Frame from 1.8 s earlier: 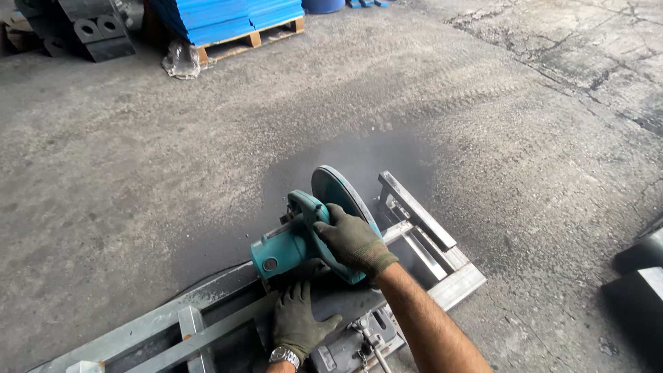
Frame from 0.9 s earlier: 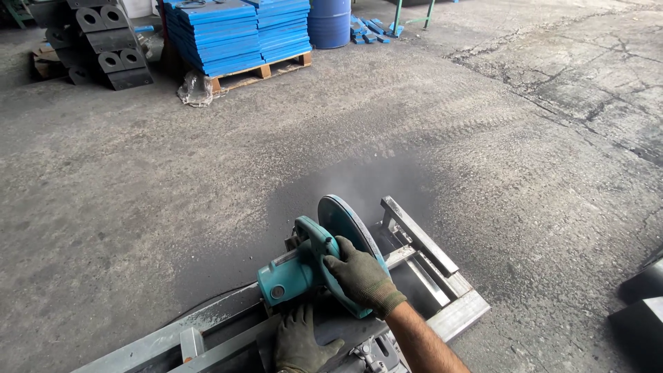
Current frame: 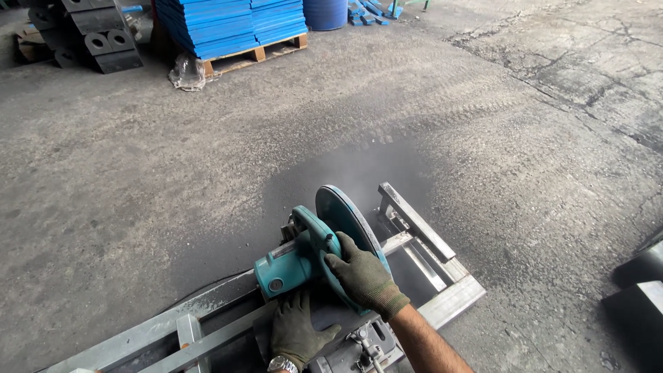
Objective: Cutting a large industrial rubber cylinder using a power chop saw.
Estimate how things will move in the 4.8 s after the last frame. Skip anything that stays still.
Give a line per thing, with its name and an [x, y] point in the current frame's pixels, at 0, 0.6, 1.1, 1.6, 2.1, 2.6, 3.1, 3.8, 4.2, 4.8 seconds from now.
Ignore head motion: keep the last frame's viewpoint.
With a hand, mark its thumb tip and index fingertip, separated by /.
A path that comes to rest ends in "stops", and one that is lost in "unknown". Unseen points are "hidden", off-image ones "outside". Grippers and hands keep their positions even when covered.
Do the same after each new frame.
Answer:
left hand: [338, 329]/[303, 292] [338, 329]/[302, 293] [337, 329]/[303, 289] [337, 330]/[303, 291] [337, 328]/[304, 294] [338, 329]/[303, 299] [337, 329]/[303, 301] [334, 329]/[301, 305] [333, 328]/[301, 307] [334, 334]/[296, 296]
right hand: [328, 258]/[341, 233] [329, 263]/[340, 237] [331, 270]/[343, 241] [332, 273]/[342, 244] [331, 275]/[342, 244] [334, 277]/[345, 247] [335, 281]/[345, 252] [336, 288]/[345, 254] [337, 288]/[345, 254] [321, 253]/[328, 230]

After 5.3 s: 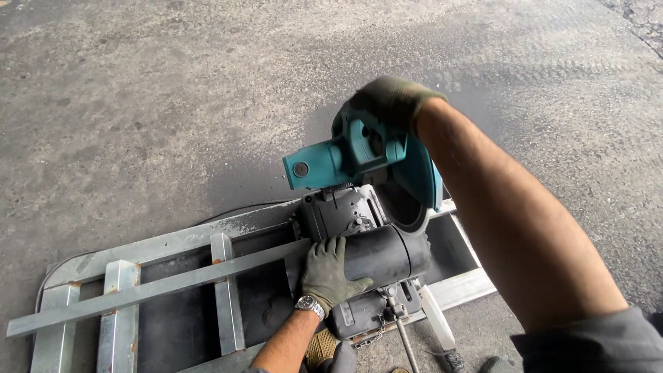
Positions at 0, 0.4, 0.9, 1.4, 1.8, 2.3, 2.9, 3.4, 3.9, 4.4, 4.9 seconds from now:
black rubber cylinder: [363, 261] [357, 263] [359, 268] [363, 263] [363, 266] [361, 267] [353, 263] [345, 265] [341, 265] stops
metal vise screw with T-handle: [406, 344] [406, 344] [406, 344] [411, 347] [413, 353] [417, 355] [419, 348] [406, 352] [404, 349] [401, 353] [392, 344]
left hand: [370, 284]/[338, 236] [368, 284]/[336, 237] [369, 288]/[336, 241] [373, 285]/[338, 238] [372, 288]/[338, 240] [374, 289]/[337, 244] [367, 285]/[333, 240] [360, 286]/[325, 242] [355, 286]/[320, 242] [350, 286]/[315, 240] [348, 288]/[312, 243]
right hand: [360, 122]/[356, 121] [379, 236]/[377, 177] [422, 361]/[422, 357] [406, 352]/outside outside outside outside outside outside outside/[403, 369] [374, 364]/[393, 368]

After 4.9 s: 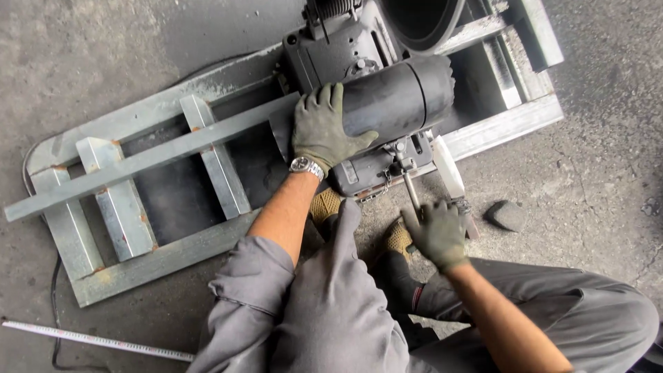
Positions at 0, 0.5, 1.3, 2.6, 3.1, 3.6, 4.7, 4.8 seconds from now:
metal vise screw with T-handle: [412, 196] [413, 203] [407, 208] stops
right hand: [400, 212]/[421, 217] [409, 179]/[400, 178] [398, 194]/[406, 197] [393, 197]/[397, 200] stops

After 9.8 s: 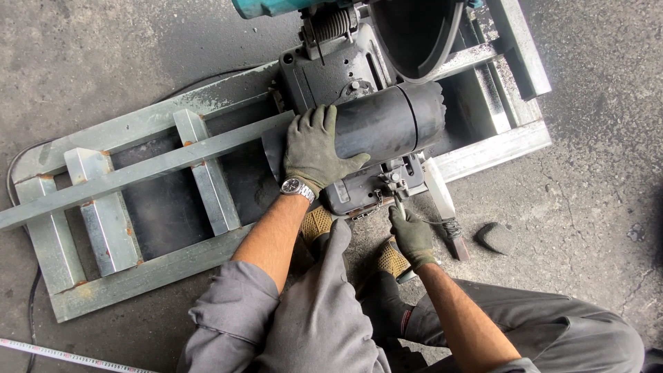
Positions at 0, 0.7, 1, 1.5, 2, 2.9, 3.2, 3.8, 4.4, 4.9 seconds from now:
black rubber cylinder: [356, 130] [355, 130] [354, 130] [354, 130] [353, 130] [353, 130] [351, 129] [351, 133] [342, 114] [345, 116]
left hand: [368, 161]/[328, 104] [367, 159]/[326, 104] [367, 159]/[326, 104] [366, 159]/[325, 105] [366, 161]/[325, 106] [366, 159]/[324, 105] [366, 159]/[324, 105] [326, 167]/[293, 135] [281, 162]/[276, 157] [277, 144]/[276, 145]
right hand: [391, 209]/[393, 214] [391, 209]/[393, 213] [392, 209]/[395, 211] [391, 208]/[393, 212] [391, 209]/[394, 211] [392, 209]/[394, 211] [391, 208]/[392, 213] [436, 195]/[421, 195] [450, 105]/[439, 102] [441, 122]/[438, 118]

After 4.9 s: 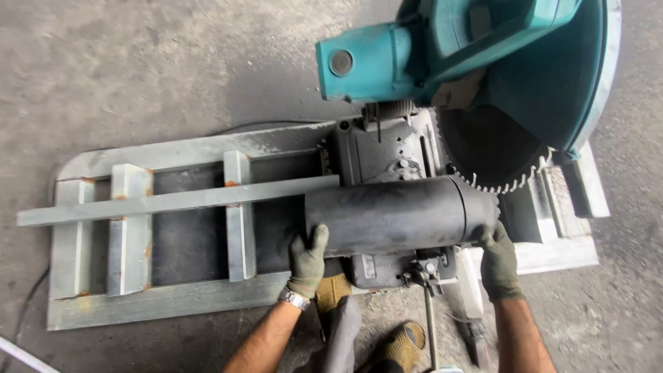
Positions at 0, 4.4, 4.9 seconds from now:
teal chop saw head: [477, 64] [439, 121] [449, 112]
black rubber cylinder: [400, 216] [384, 208] [404, 198]
left hand: [324, 228]/[321, 226] [307, 211]/[307, 206] [397, 239]/[400, 180]
right hand: [488, 235]/[481, 227] [539, 141]/[572, 96] [493, 108]/[510, 85]

